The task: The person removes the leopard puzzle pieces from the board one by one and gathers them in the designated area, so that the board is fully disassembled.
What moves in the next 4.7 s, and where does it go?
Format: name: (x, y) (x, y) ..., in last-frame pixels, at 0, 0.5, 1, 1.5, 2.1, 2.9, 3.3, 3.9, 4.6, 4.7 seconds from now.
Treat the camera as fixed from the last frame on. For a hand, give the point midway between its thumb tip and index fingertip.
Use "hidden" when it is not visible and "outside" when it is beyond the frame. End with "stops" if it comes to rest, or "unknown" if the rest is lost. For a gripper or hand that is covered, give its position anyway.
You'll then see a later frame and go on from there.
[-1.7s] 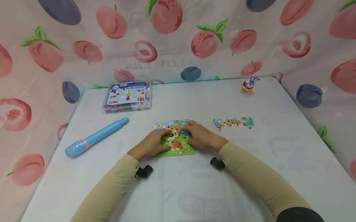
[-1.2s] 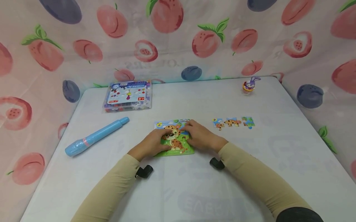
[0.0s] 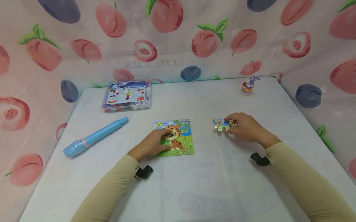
blue and green puzzle piece: (223, 126) (239, 132) (250, 135) stops
right hand: (227, 125) (243, 131) (254, 136) (256, 135) (255, 134) (256, 128) (246, 126) (227, 125) (191, 132) (187, 134)

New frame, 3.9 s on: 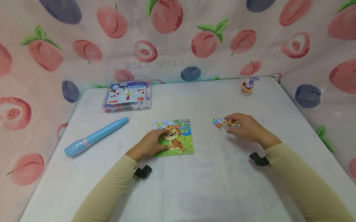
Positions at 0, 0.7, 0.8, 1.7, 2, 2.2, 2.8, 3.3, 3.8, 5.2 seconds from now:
leopard face puzzle piece: (173, 135) (173, 135) (173, 135) (172, 136) (173, 135) (173, 135) (173, 135) (173, 135) (174, 134) (219, 128)
right hand: (226, 125) (191, 132) (187, 134) (176, 136) (176, 135) (176, 135) (176, 134) (177, 135) (179, 133) (223, 126)

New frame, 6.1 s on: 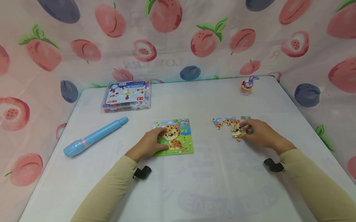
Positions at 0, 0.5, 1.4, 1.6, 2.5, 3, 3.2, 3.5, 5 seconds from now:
left hand: (169, 137) (169, 137) (169, 137) (170, 137) (167, 138) (162, 137) (160, 135) (160, 134) unknown
right hand: (241, 132) (241, 132) (242, 131) (243, 127) (234, 123) (215, 127) (207, 128) (191, 130) (165, 137)

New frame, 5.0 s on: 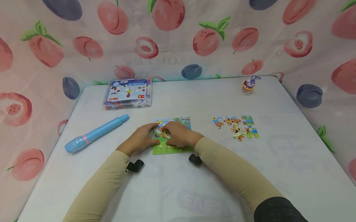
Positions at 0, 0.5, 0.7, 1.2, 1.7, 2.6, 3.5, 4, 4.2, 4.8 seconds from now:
puzzle piece with bee and leopard cheek: (161, 135) (161, 135) (161, 135) (161, 134) (161, 133) (198, 127) (218, 128) (222, 129) (222, 130) (223, 134)
right hand: (165, 136) (164, 135) (165, 135) (164, 133) (167, 132) (200, 127) (220, 128) (226, 127) (226, 128) (225, 133)

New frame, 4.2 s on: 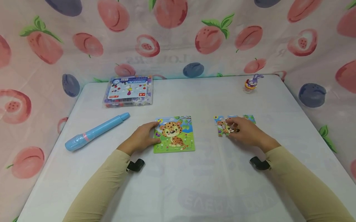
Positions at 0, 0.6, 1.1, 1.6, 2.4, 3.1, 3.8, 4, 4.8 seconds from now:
right hand: (228, 128) (226, 133) (227, 131) (231, 124) (208, 127) (190, 136) (186, 139) stops

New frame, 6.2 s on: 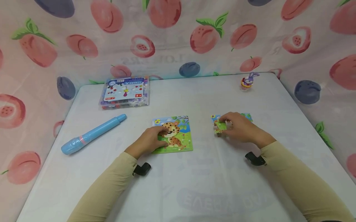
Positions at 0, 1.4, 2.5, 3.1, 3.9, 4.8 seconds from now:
green corner puzzle piece: (221, 127) (255, 136) (255, 145) stops
right hand: (221, 127) (255, 136) (255, 146) (254, 145) (232, 133) (189, 138)

